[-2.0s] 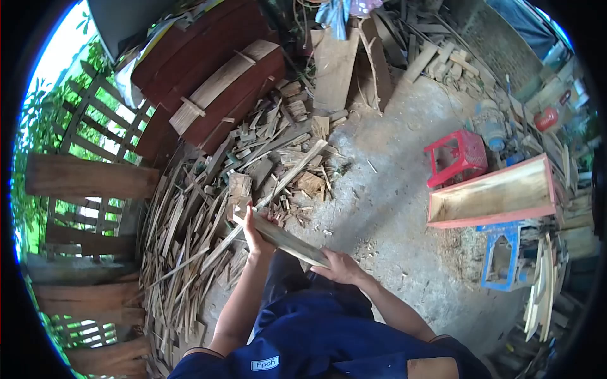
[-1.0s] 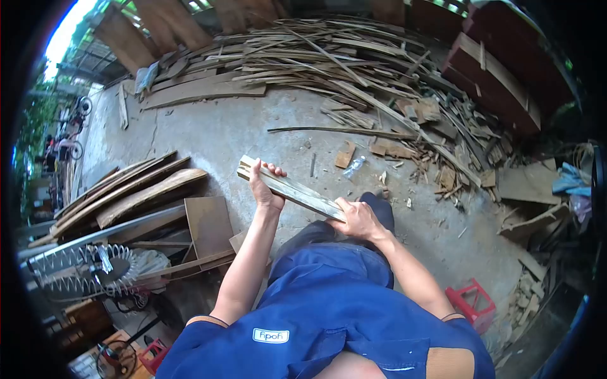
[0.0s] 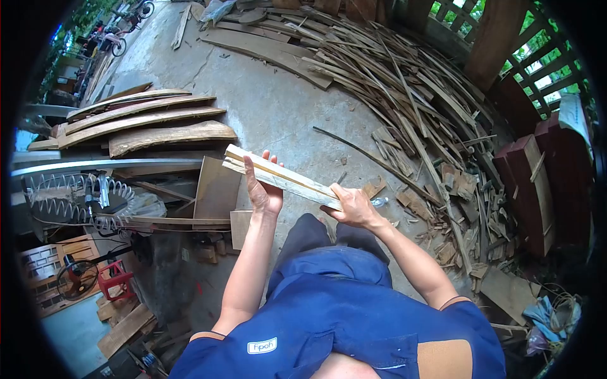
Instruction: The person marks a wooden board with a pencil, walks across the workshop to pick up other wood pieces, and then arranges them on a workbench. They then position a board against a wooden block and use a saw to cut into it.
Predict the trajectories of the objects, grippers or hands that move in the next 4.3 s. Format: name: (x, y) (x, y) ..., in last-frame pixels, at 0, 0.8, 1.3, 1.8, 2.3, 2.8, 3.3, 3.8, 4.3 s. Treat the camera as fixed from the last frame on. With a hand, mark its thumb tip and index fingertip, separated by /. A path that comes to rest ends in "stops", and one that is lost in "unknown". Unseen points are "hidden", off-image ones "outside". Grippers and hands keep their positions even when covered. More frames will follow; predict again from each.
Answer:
narrow pale wooden strip: (285, 173) (257, 91) (274, 41) (293, 24) (298, 58) (304, 55) (308, 55) stops
narrow pale wooden strip: (282, 182) (251, 93) (268, 40) (289, 22) (294, 56) (302, 52) (306, 52) stops
left hand: (244, 159)/(255, 154) (253, 78)/(262, 83) (274, 30)/(281, 38) (295, 17)/(299, 24) (299, 54)/(302, 63) (303, 49)/(305, 61) (308, 50)/(310, 61) stops
right hand: (324, 207)/(332, 194) (336, 103)/(341, 106) (348, 100)/(350, 102) (341, 57)/(341, 61) (325, 77)/(323, 79) (345, 82)/(343, 85) (342, 91)/(345, 94) (372, 75)/(375, 77) (370, 73)/(375, 73)

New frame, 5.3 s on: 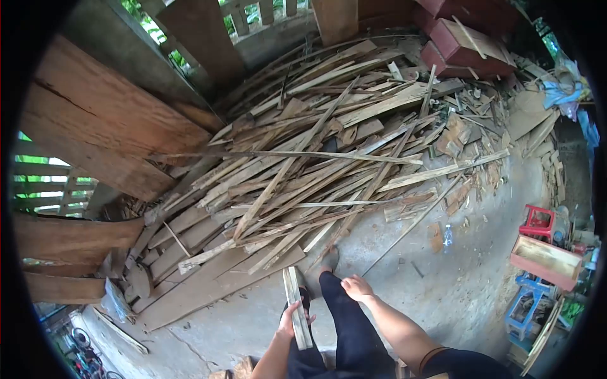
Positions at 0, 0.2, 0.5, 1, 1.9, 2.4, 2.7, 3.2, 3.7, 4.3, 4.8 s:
narrow pale wooden strip: (301, 307) (292, 297) (280, 308) (269, 315) (405, 360) (477, 370) (501, 358) (522, 345) (508, 363) (511, 368) (516, 374)
narrow pale wooden strip: (293, 309) (284, 299) (271, 310) (258, 314) (407, 365) (473, 375) (497, 363) (519, 349) (505, 366) (509, 369) (515, 375)
left hand: (298, 302)/(303, 298) (291, 296)/(293, 287) (282, 310)/(284, 300) (270, 315)/(278, 316) (404, 377)/(407, 359) outside (504, 371)/(495, 364) (530, 344)/(523, 341) (518, 363)/(513, 358) (520, 364)/(515, 360) (524, 366)/(518, 365)
right hand: (343, 282)/(343, 281) (373, 291)/(373, 292) (377, 295)/(378, 292) (396, 335)/(396, 328) (446, 351)/(430, 342) (491, 371)/(493, 361) (510, 358)/(511, 351) (519, 351)/(517, 345) (494, 374)/(494, 371) (499, 378)/(501, 375) outside

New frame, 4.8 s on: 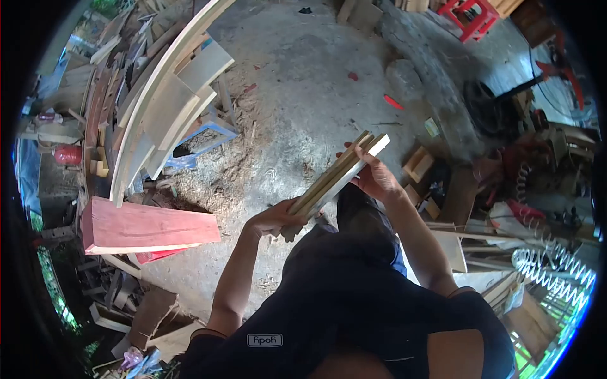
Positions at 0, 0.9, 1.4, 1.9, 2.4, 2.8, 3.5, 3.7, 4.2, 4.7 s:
narrow pale wooden strip: (327, 180) (320, 7) outside outside outside outside outside outside outside outside
narrow pale wooden strip: (337, 186) (329, 7) outside outside outside outside outside outside outside outside
left hand: (307, 223)/(311, 207) (313, 16)/(321, 25) outside outside outside outside outside outside outside outside
right hand: (360, 146)/(346, 146) outside outside outside outside outside outside outside outside outside

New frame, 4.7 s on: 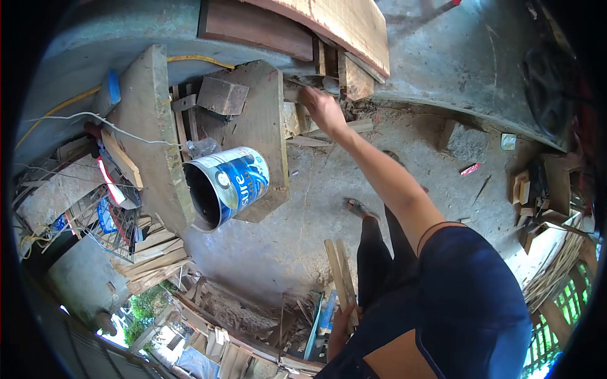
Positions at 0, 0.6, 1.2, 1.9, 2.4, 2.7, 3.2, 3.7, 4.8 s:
narrow pale wooden strip: (337, 277) (329, 279) (335, 275) (350, 293) (355, 303) (362, 302) (349, 309) (337, 313) (274, 298)
narrow pale wooden strip: (347, 277) (341, 278) (345, 273) (358, 290) (361, 299) (368, 300) (353, 307) (341, 311) (275, 295)
flat pale wooden board: (308, 95) (354, 122) (328, 130) (330, 115) (332, 130) (362, 155) (357, 229) (296, 234) (265, 237)
left hand: (353, 302)/(354, 304) (347, 302)/(349, 302) (355, 296)/(357, 297) (369, 308)/(372, 307) (372, 311)/(375, 309) (377, 311)/(380, 310) (363, 315)/(366, 313) (346, 316)/(353, 314) (277, 301)/(282, 296)
right hand: (307, 100)/(304, 92) (354, 148)/(347, 138) (342, 117)/(337, 105) (330, 107)/(327, 99) (345, 127)/(340, 117) (379, 151)/(371, 139) (368, 226)/(358, 218) (305, 232)/(298, 226) (266, 239)/(266, 232)

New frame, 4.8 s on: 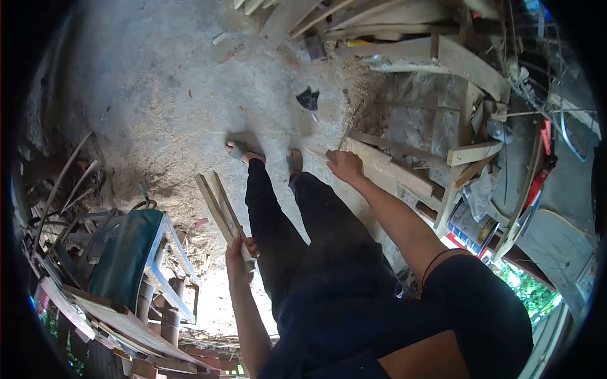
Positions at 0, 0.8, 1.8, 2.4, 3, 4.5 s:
narrow pale wooden strip: (217, 216) (90, 174) hidden hidden hidden hidden
narrow pale wooden strip: (230, 216) (93, 170) hidden hidden hidden hidden
flat pale wooden board: (322, 156) (97, 69) hidden hidden hidden hidden
left hand: (236, 234)/(242, 228) (99, 179)/(112, 178) unknown
right hand: (328, 164)/(335, 160) (166, 22)/(174, 23) unknown

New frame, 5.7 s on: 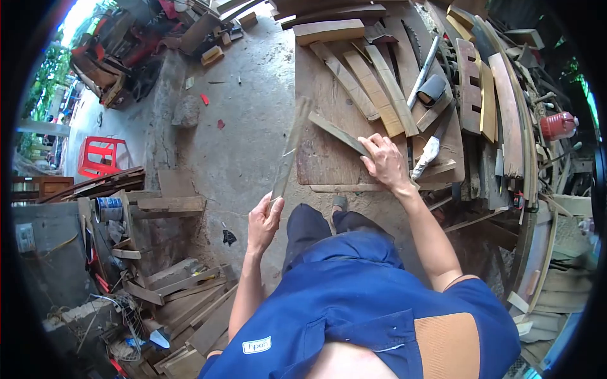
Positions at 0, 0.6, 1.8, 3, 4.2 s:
narrow pale wooden strip: (287, 157) (350, 88) (357, 72) stops
narrow pale wooden strip: (356, 145) (341, 145) (388, 146) (348, 144) (349, 144)
pencil: hidden hidden hidden (382, 37) (409, 109)
left hand: (281, 198)/(281, 192) (309, 95)/(311, 80) (295, 152)/(304, 140) (293, 165)/(291, 146) (295, 165)/(294, 154)
right hand: (366, 158)/(363, 139) (345, 155)/(350, 137) (358, 109)/(368, 92) (363, 41)/(363, 38) (413, 95)/(398, 102)

